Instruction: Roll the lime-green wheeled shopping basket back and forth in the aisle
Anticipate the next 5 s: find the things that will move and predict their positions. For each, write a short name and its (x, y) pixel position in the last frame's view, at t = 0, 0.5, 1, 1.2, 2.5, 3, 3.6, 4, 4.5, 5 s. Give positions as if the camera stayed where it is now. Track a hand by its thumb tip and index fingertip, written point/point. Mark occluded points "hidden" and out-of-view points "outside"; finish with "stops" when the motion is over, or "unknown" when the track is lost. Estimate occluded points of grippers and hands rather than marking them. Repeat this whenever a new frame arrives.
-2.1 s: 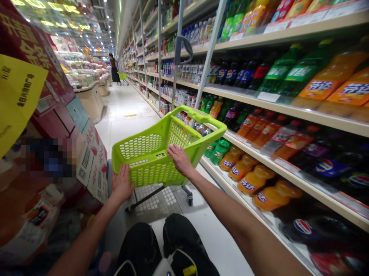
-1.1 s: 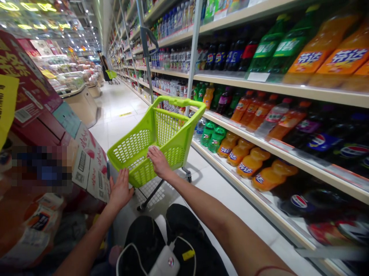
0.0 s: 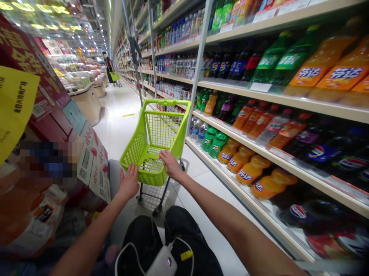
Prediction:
lime-green wheeled shopping basket: (157, 144) (156, 145) (155, 144) (153, 143) (155, 142) (159, 143) (158, 147) (157, 148) (156, 152) (156, 149)
crumpled white wipe: (162, 151) (163, 157) (164, 163) (148, 163) (171, 162) (171, 163) (181, 161) (161, 170) (151, 187) (143, 173)
left hand: (136, 182)/(136, 165) (135, 182)/(136, 165) (140, 181)/(139, 164) (140, 180)/(139, 164) (144, 183)/(147, 167) (151, 185)/(153, 168) (144, 189)/(147, 171) (155, 192)/(151, 177) (154, 191)/(155, 191) (137, 195)/(135, 184)
right hand: (166, 162)/(158, 155) (167, 171)/(162, 164) (166, 170)/(161, 164) (150, 173)/(145, 166) (169, 171)/(166, 165) (172, 172)/(166, 166) (179, 170)/(175, 164) (163, 181)/(157, 172) (155, 200)/(148, 189) (146, 185)/(139, 180)

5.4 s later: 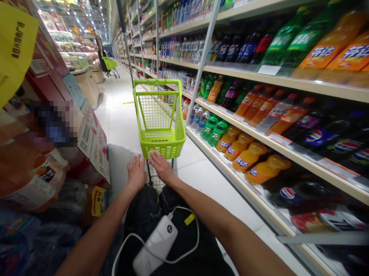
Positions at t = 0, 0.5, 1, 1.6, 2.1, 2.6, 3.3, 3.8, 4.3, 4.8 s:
crumpled white wipe: (151, 153) (158, 152) (164, 151) (172, 148) (183, 142) (182, 151) (186, 145) (175, 146) (165, 147) (155, 148)
left hand: (143, 172)/(144, 159) (151, 170)/(153, 157) (154, 167)/(156, 153) (160, 166)/(163, 152) (163, 164)/(167, 151) unknown
right hand: (153, 164)/(148, 159) (158, 166)/(153, 161) (164, 162)/(159, 156) (172, 158)/(167, 152) (182, 154)/(177, 146) (181, 159)/(177, 152) (185, 156)/(181, 148) (177, 162)/(172, 156) (167, 163)/(162, 158) (156, 159)/(150, 154)

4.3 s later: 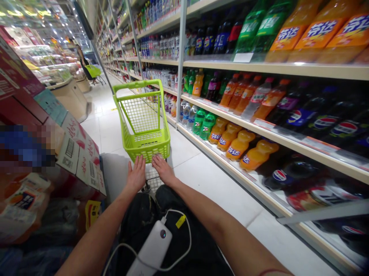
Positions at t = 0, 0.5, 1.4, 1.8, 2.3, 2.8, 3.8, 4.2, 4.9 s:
crumpled white wipe: (150, 152) (140, 155) (139, 165) (144, 158) (152, 147) (158, 151) (168, 158) (161, 137) (154, 140)
left hand: (141, 173)/(145, 159) (131, 175)/(132, 161) (130, 178)/(129, 163) (135, 175)/(136, 161) (145, 170)/(147, 155) (149, 171)/(153, 158) (156, 168)/(160, 154) (136, 163)/(136, 149) (133, 166)/(135, 150)
right hand: (156, 168)/(150, 163) (142, 166)/(136, 162) (139, 174)/(135, 170) (149, 167)/(143, 162) (156, 159)/(149, 152) (161, 165)/(156, 160) (172, 163)/(165, 156) (167, 148)/(162, 137) (159, 147)/(152, 141)

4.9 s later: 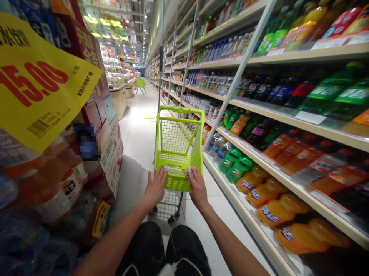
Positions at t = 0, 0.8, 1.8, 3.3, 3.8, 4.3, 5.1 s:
lime-green wheeled shopping basket: (178, 152) (179, 151) (179, 146) (179, 147) (183, 149) (185, 153) (190, 162)
crumpled white wipe: (189, 170) (195, 172) (184, 166) (199, 174) (208, 177) (228, 182) (247, 195)
left hand: (159, 187)/(166, 172) (157, 186)/(162, 170) (160, 177)/(163, 165) (186, 182)/(192, 171) (185, 178)/(192, 164) (198, 184)/(209, 172) (187, 181)/(196, 169)
right hand: (192, 180)/(187, 170) (197, 182)/(191, 172) (186, 177)/(180, 169) (202, 187)/(195, 176) (207, 185)/(204, 176) (227, 191)/(223, 180) (243, 208)/(243, 194)

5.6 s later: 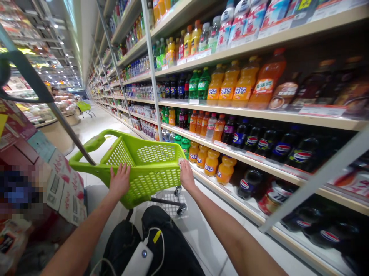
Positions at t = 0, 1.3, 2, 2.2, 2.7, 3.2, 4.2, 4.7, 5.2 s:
lime-green wheeled shopping basket: (133, 169) (130, 176) (133, 179) (133, 179) (138, 174) (136, 174) (132, 173) (128, 174) (128, 174)
crumpled white wipe: (181, 161) (162, 166) (134, 181) (135, 184) (141, 168) (159, 164) (162, 163) (163, 162) (178, 163)
left hand: (127, 180)/(131, 166) (116, 194)/(120, 176) (138, 183)/(136, 179) (139, 181)/(138, 179) (124, 182)/(127, 168) (117, 187)/(120, 170) (113, 187)/(119, 171) (108, 188)/(114, 171) (108, 190)/(112, 173)
right hand: (183, 171)/(180, 162) (164, 168)/(163, 163) (137, 190)/(134, 181) (135, 197)/(132, 178) (146, 175)/(137, 166) (163, 174)/(154, 167) (165, 173)/(158, 165) (167, 172)/(161, 162) (180, 172)/(176, 162)

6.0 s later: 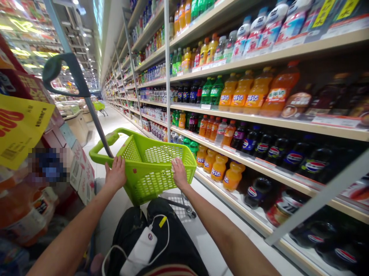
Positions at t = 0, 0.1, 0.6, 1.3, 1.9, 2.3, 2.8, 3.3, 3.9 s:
crumpled white wipe: (174, 162) (169, 164) (168, 162) (155, 163) (159, 162) (156, 163) (160, 165) (172, 167) (158, 167)
left hand: (122, 173)/(124, 159) (122, 174)/(124, 159) (123, 177)/(126, 162) (123, 179)/(126, 163) stops
right hand: (177, 170)/(171, 162) (172, 171)/(166, 162) (169, 168)/(164, 161) (151, 171)/(151, 162) (161, 168)/(156, 161) (161, 171)/(156, 162) (163, 170)/(157, 162) (174, 173)/(173, 161) (162, 173)/(155, 164)

